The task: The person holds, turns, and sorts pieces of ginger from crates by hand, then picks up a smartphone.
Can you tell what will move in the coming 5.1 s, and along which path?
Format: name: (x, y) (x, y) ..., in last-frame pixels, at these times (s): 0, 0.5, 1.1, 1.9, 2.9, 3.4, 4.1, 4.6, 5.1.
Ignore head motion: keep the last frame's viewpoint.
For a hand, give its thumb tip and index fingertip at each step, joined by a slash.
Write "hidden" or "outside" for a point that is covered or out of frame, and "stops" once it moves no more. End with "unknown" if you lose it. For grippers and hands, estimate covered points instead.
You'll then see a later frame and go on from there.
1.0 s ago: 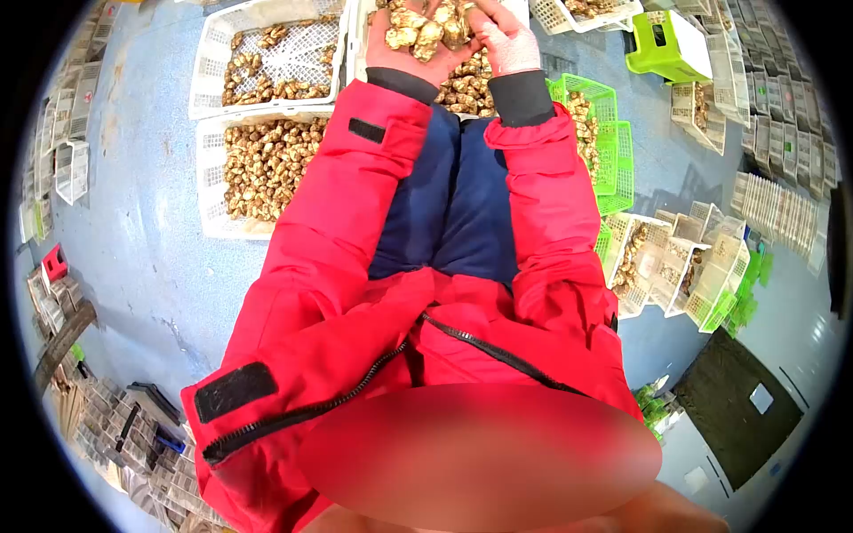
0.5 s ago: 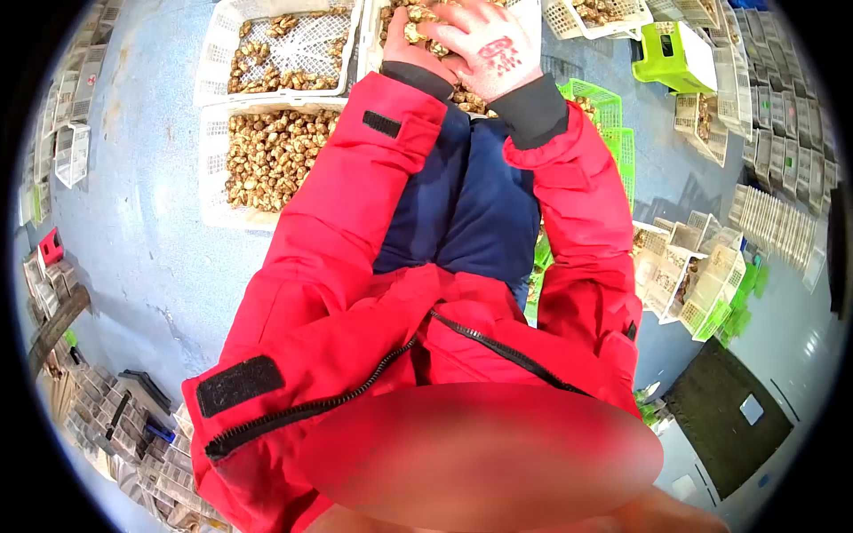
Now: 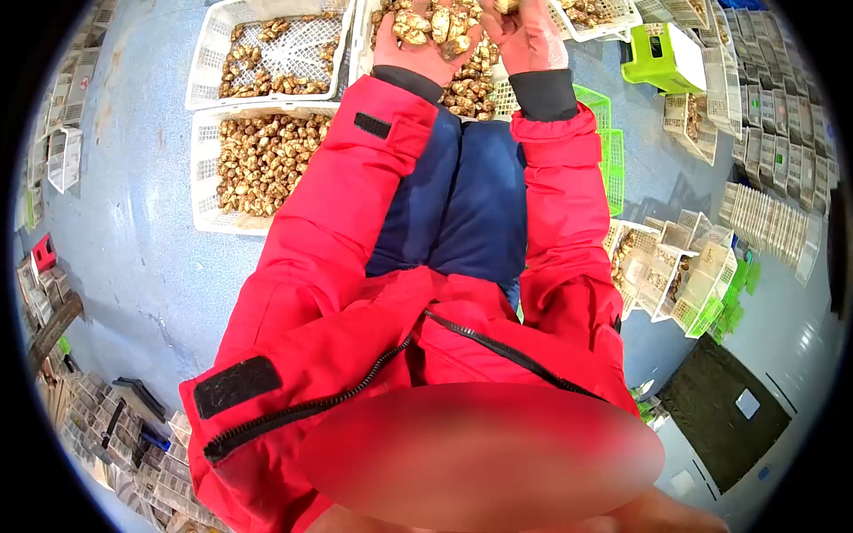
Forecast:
handful of ginger pieces: (435, 27) (473, 46) (607, 211) hidden hidden hidden hidden hidden hidden
single ginger piece: (507, 5) (583, 87) (597, 184) (599, 257) (605, 254) (601, 235) (434, 38) (387, 59) (316, 54)
left hand: (395, 12)/outside (442, 15)/(483, 6) (610, 184)/(626, 192) (626, 221)/(630, 224) unknown
right hand: outside (602, 81)/(592, 51) (623, 215)/(613, 201) (612, 251)/(606, 240) (610, 258)/(612, 238) (603, 242)/(607, 221) (454, 40)/(447, 9) (448, 21)/(400, 20) (491, 41)/(464, 29)

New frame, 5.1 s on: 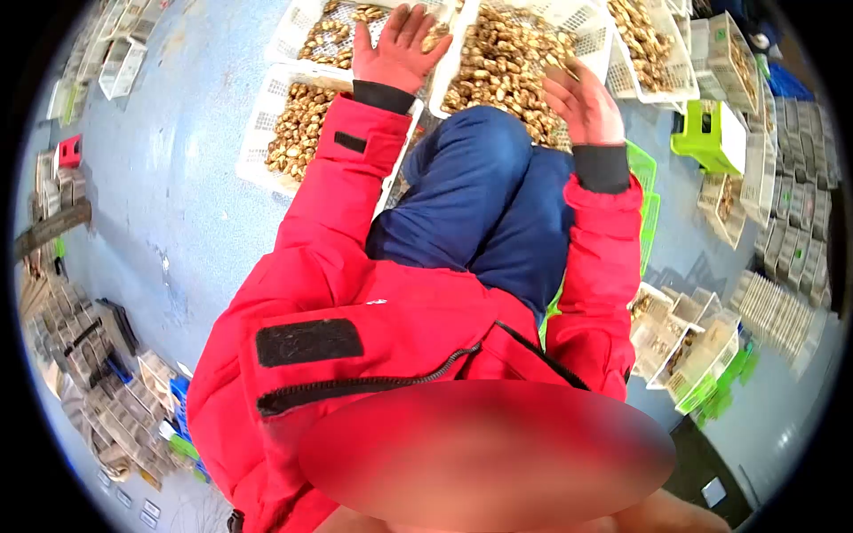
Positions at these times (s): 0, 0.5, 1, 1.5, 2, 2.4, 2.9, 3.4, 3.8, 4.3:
smartphone: hidden hidden hidden hidden hidden hidden (318, 286) (322, 283) (326, 280) (271, 235)
left hand: (359, 24)/(408, 7) (407, 34)/(440, 39) (559, 114)/(575, 98) (347, 208)/(349, 188) (345, 267)/(347, 250) (360, 278)/(370, 262) (309, 282)/(315, 277) (335, 275)/(346, 261) (334, 295)/(326, 268) (241, 257)/(288, 201)
right hand: (588, 73)/(565, 59) (543, 59)/(531, 53) (567, 63)/(553, 53) (694, 142)/(686, 130) (650, 103)/(634, 90) (653, 122)/(639, 101) (651, 126)/(636, 110) (627, 115)/(613, 102) (623, 119)/(608, 106) (615, 111)/(598, 97)

